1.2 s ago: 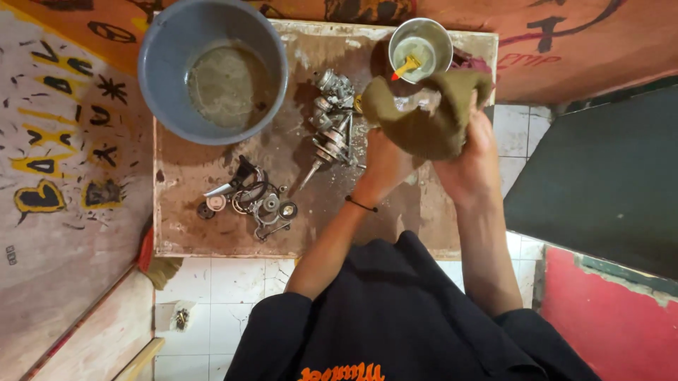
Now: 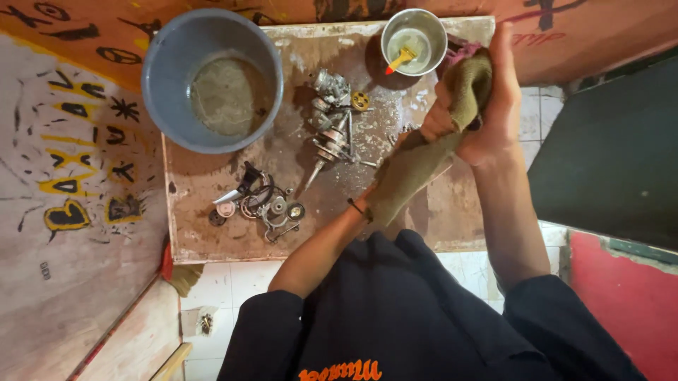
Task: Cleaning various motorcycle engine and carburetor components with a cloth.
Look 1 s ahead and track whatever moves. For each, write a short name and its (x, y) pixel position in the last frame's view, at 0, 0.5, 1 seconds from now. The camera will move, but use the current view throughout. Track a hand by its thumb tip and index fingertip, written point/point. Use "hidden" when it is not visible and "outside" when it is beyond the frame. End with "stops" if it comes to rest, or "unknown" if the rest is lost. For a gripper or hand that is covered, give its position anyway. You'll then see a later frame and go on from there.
olive green cloth: (443, 132) (615, 95) (420, 125)
left hand: (441, 153)/(445, 148) (392, 154)/(381, 164) (414, 138)/(411, 142)
right hand: (514, 31)/(468, 102) (614, 55)/(592, 28) (414, 142)/(411, 113)

